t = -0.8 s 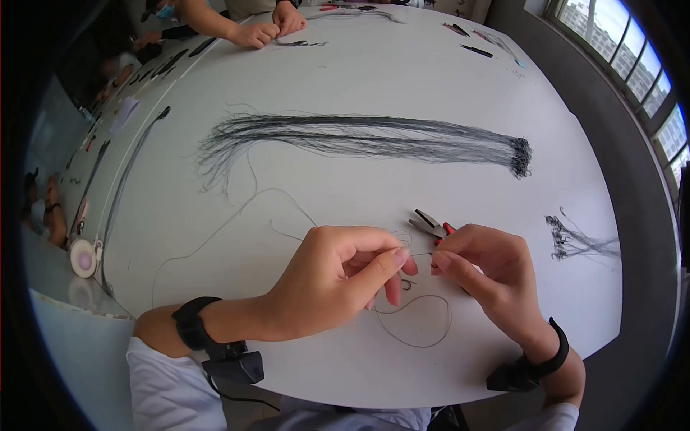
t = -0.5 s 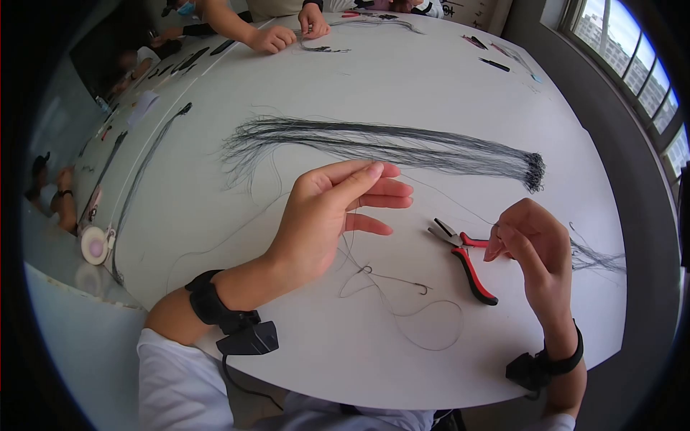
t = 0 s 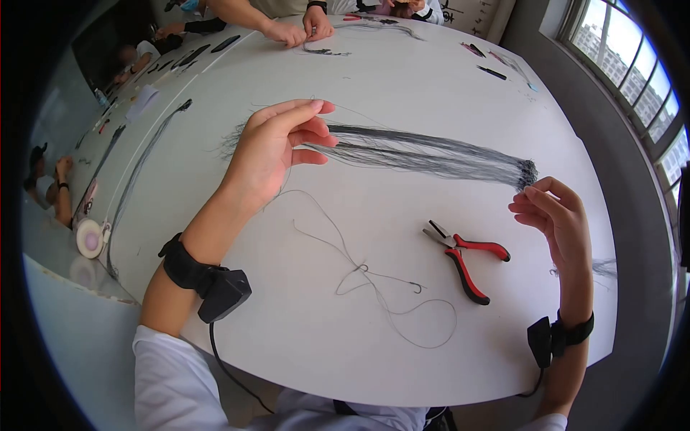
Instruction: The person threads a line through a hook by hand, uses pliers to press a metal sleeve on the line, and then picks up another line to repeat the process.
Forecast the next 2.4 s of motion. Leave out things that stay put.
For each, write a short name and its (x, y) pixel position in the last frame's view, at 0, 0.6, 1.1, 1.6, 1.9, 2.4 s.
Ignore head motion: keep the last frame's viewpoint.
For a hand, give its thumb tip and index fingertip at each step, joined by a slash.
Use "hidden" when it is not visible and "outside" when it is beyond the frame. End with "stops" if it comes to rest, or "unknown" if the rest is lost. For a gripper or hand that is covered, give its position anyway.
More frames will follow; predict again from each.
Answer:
thin fishing line with metal end fitting: (415, 138) (411, 138) (398, 144) (382, 155) (372, 164) (376, 164)
left hand: (319, 100)/(331, 109) (288, 106)/(296, 113) (321, 62)/(348, 75) (297, 83)/(311, 101) (296, 94)/(304, 110) (279, 95)/(288, 109)
right hand: (531, 187)/(527, 193) (528, 178)/(523, 176) (497, 177)/(494, 176) (473, 180)/(472, 178) (479, 172)/(481, 171) (494, 163)/(491, 159)

